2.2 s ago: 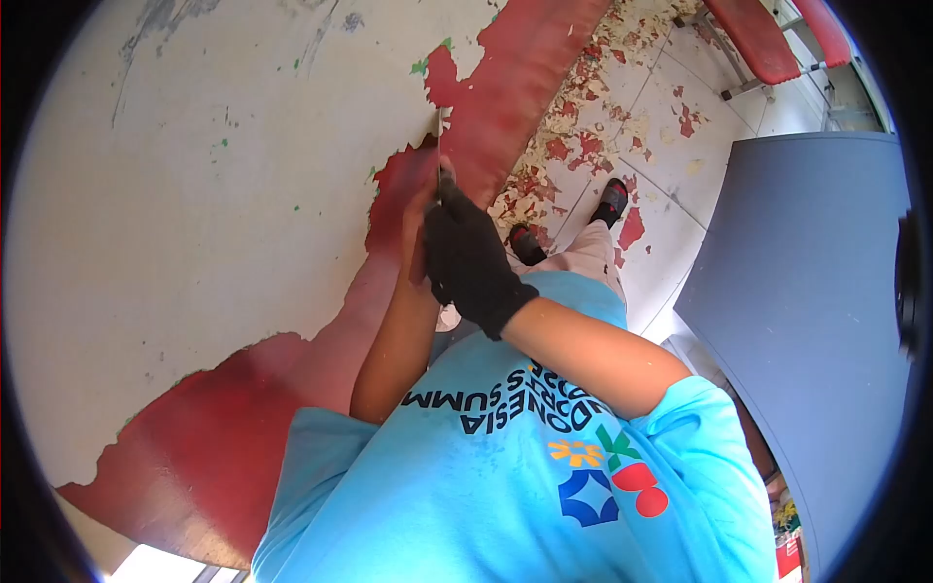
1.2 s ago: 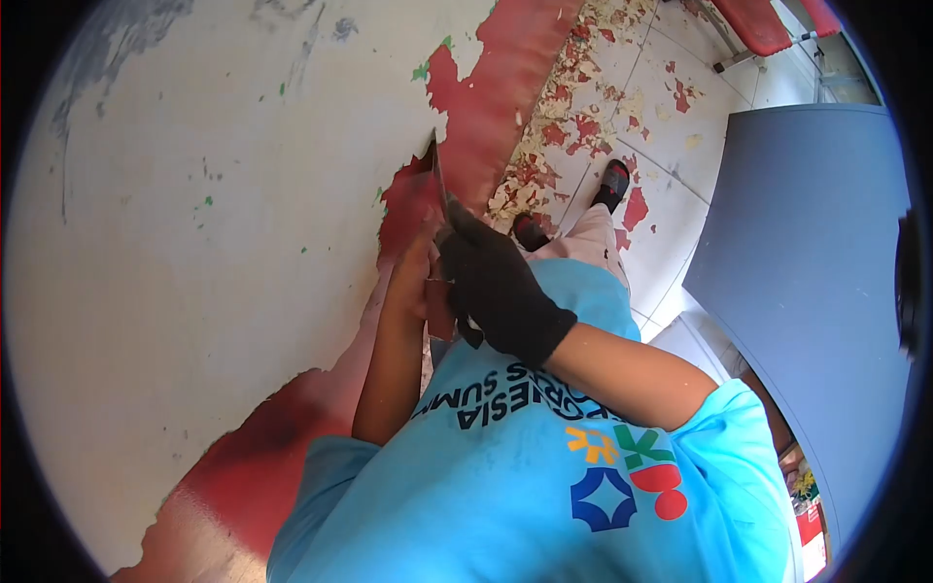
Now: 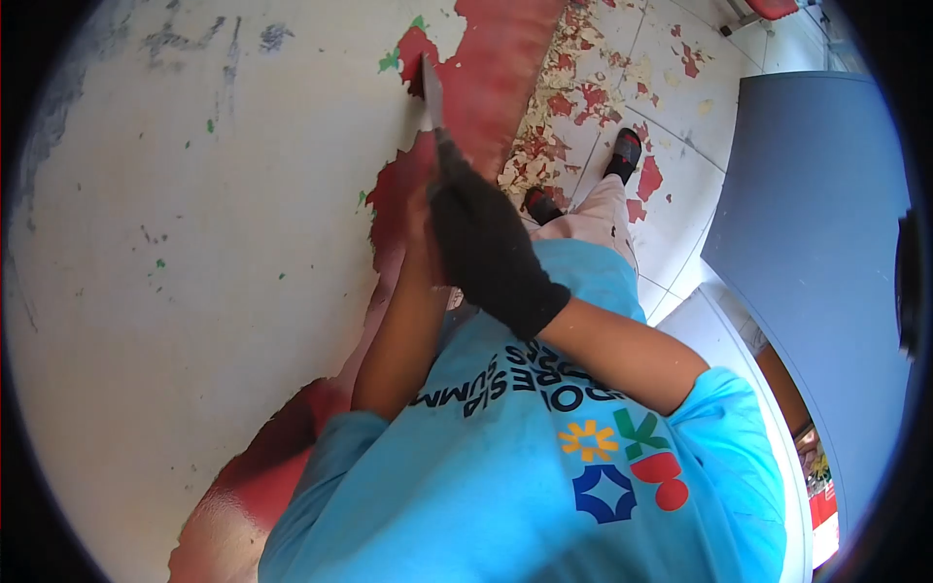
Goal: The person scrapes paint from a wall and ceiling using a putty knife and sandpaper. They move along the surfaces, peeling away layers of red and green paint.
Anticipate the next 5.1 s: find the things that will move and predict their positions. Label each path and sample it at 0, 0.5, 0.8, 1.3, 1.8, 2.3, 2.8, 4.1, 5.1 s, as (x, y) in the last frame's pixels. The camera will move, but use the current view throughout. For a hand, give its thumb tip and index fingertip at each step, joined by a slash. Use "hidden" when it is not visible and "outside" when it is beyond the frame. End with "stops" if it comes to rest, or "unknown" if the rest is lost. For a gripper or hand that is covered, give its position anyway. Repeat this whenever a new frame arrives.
metal putty knife: (439, 125) (446, 128) (460, 116) (458, 103) outside outside outside outside hidden
reddish-brown sandpaper: (435, 286) (437, 283) (438, 281) (450, 295) (463, 278) (514, 209) (537, 203) outside hidden
left hand: (441, 191)/(433, 172) (448, 190)/(435, 180) (431, 195)/(453, 188) (437, 225)/(453, 222) (444, 206)/(459, 204) (483, 118)/(502, 124) (503, 121)/(518, 127) outside unknown
right hand: (444, 224)/(439, 174) (445, 220)/(429, 179) (461, 178)/(457, 133) (463, 179)/(472, 111) (521, 5)/outside (545, 9)/outside outside outside unknown

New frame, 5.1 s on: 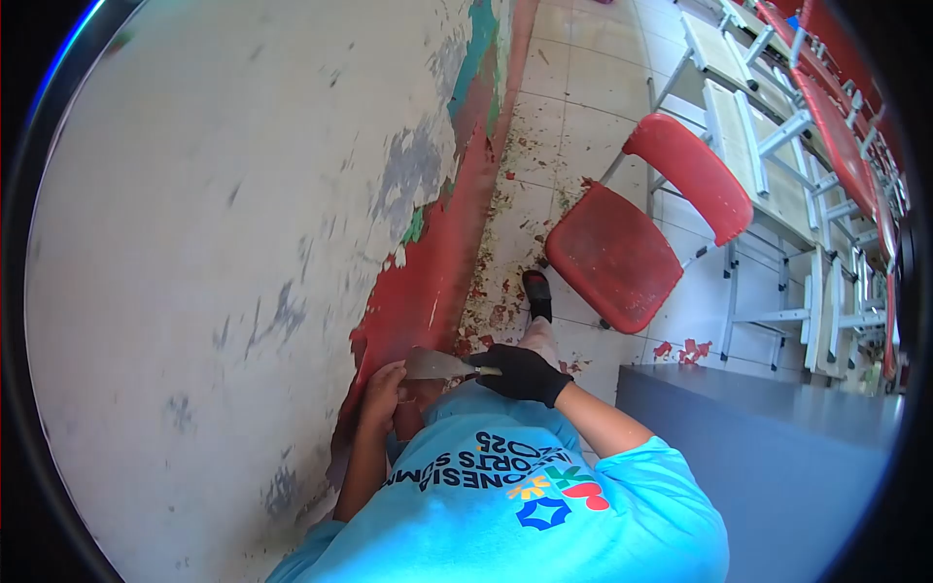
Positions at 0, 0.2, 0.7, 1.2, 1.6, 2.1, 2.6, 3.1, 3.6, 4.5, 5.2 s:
metal putty knife: (455, 367) (478, 305) (503, 209) (491, 70) (483, 42) (486, 33) (483, 23) (485, 23) (491, 32) (535, 12) outside
reddish-brown sandpaper: (408, 420) (430, 367) (450, 305) (434, 331) hidden hidden hidden hidden hidden (522, 22) outside
left hand: (402, 369)/(411, 362) (421, 321)/(429, 318) (441, 258)/(445, 267) (426, 284)/(438, 298) unknown
right hand: (484, 382)/(473, 362) (506, 313)/(491, 299) (523, 214)/(509, 209) (490, 92)/(489, 74) (494, 52)/(490, 46) (498, 52)/(491, 46) (492, 39)/(485, 37) (494, 32)/(489, 26) (499, 35)/(490, 37) (562, 13)/(532, 11) outside

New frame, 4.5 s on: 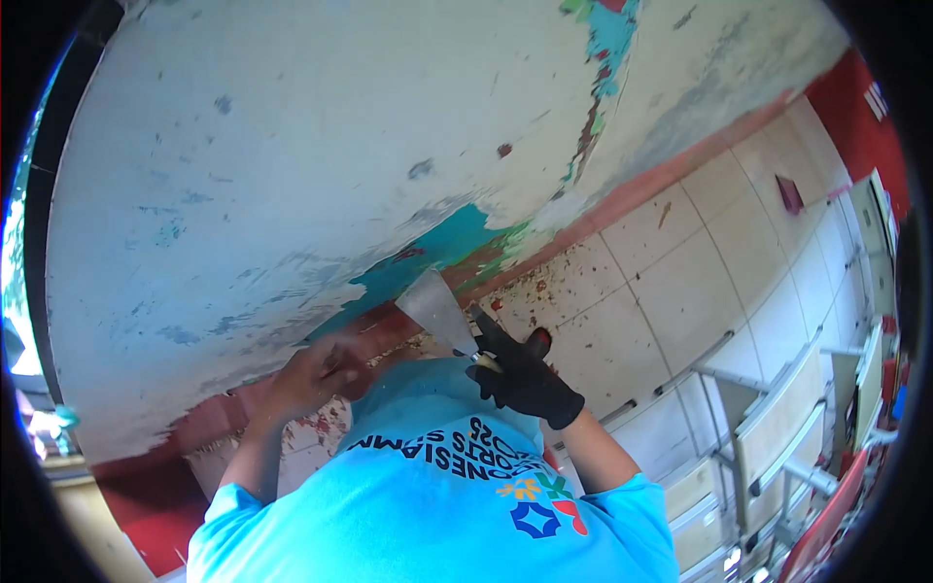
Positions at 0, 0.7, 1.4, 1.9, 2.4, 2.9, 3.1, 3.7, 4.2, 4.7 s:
metal putty knife: (456, 335) (542, 245) (606, 170) (555, 170) (542, 152) (559, 145) (560, 149) (557, 147) (554, 157) (556, 131)
reddish-brown sandpaper: (351, 379) (535, 284) (610, 213) (561, 215) hidden hidden hidden hidden hidden hidden
left hand: (349, 374)/(353, 345) (535, 263)/(548, 258) (590, 164)/(590, 179) (551, 144)/(541, 172) (559, 122)/(536, 146) (565, 126)/(547, 152) (562, 126)/(545, 156) (562, 128)/(543, 153) (562, 133)/(540, 165) (566, 104)/(543, 136)
right hand: (477, 379)/(474, 320) (591, 283)/(569, 244) (621, 199)/(599, 192) (564, 193)/(538, 203) (538, 197)/(505, 215) (548, 180)/(523, 194) (558, 179)/(534, 195) (545, 177)/(526, 194) (520, 227)/(524, 201) (528, 186)/(522, 193)

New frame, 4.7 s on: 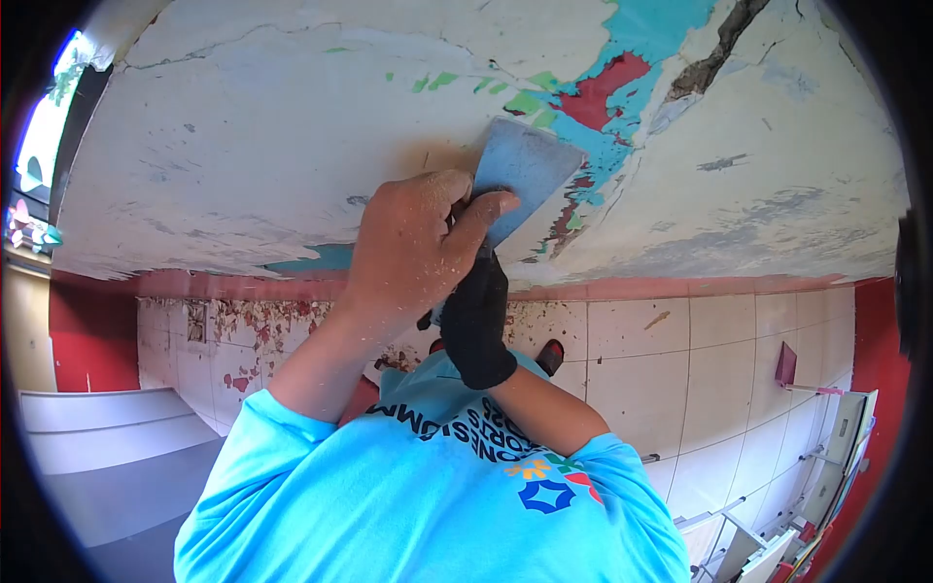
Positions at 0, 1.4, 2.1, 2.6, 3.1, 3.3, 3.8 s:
metal putty knife: (499, 222) (511, 217) (648, 271) (657, 237) (628, 227) (631, 229) (629, 241)
reddish-brown sandpaper: hidden hidden (580, 305) (605, 279) (579, 280) (583, 285) (580, 292)
left hand: (503, 206)/(467, 225) (512, 187)/(487, 213) (635, 220)/(619, 253) (651, 171)/(631, 216) (641, 172)/(588, 218) (645, 173)/(590, 218) (622, 195)/(600, 231)
right hand: (452, 257)/(447, 259) (448, 254)/(449, 241) (614, 339)/(646, 267) (641, 298)/(674, 233) (601, 282)/(637, 225) (603, 279)/(637, 228) (607, 289)/(639, 240)

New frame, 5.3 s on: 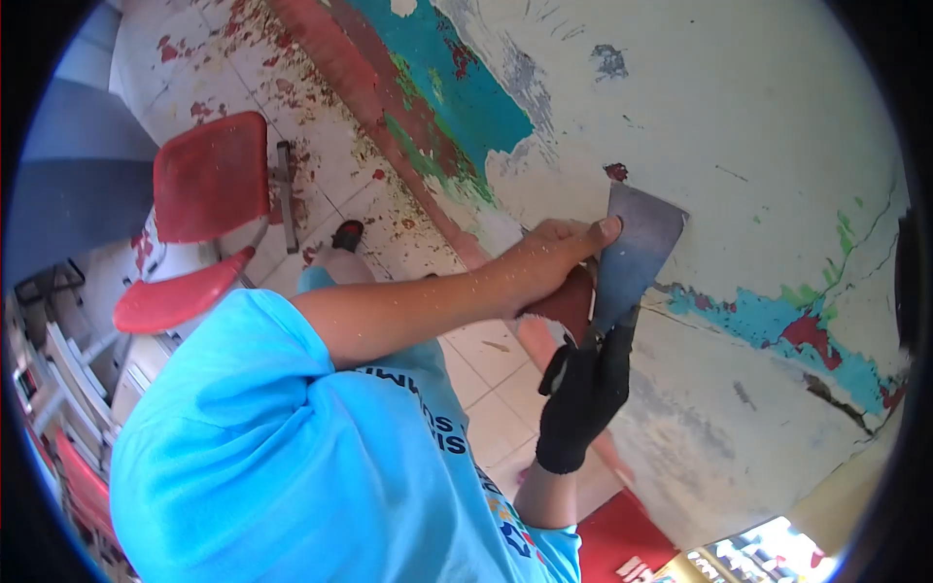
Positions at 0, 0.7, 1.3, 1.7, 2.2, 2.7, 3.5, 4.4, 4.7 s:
metal putty knife: (618, 296) (619, 287) (570, 231) (556, 224) (557, 224) (546, 219) (560, 221) (524, 245) (513, 249)
reddish-brown sandpaper: (561, 309) (561, 310) (525, 267) (512, 256) (519, 259) (508, 259) (529, 264) (495, 273) (495, 280)
left hand: (609, 219)/(613, 269) (604, 206)/(609, 265) (528, 156)/(564, 198) (531, 162)/(567, 216) (533, 170)/(569, 216) (522, 159)/(560, 193) (536, 173)/(578, 203) (510, 205)/(525, 244) (497, 215)/(513, 254)
right hand: (579, 342)/(614, 302) (582, 333)/(617, 293) (548, 296)/(567, 247) (527, 286)/(562, 243) (531, 283)/(550, 250) (520, 267)/(543, 238) (537, 283)/(543, 253) (512, 278)/(521, 258) (499, 278)/(505, 258)

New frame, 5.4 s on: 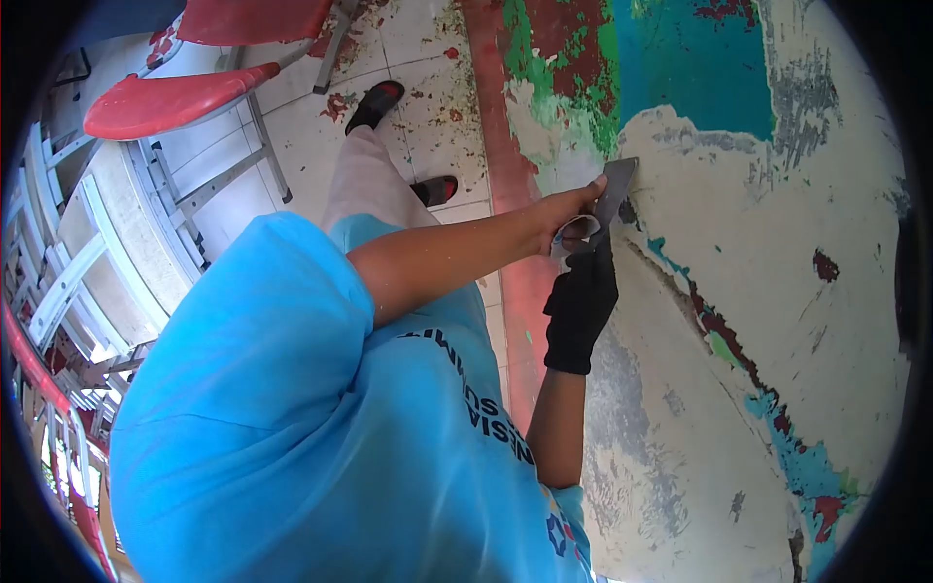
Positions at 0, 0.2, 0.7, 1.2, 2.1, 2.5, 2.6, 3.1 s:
metal putty knife: (606, 216) (607, 214) (649, 216) (666, 109) (582, 6) outside outside hidden
reddish-brown sandpaper: (576, 235) (579, 233) (609, 236) (625, 142) outside outside outside hidden
left hand: (608, 182)/(599, 220) (608, 178)/(601, 217) (647, 154)/(631, 201) (664, 66)/(662, 128) outside outside outside unknown
right hand: (584, 258)/(600, 232) (587, 258)/(599, 234) (617, 255)/(636, 224) (635, 177)/(655, 142) (568, 58)/(568, 42) outside outside unknown

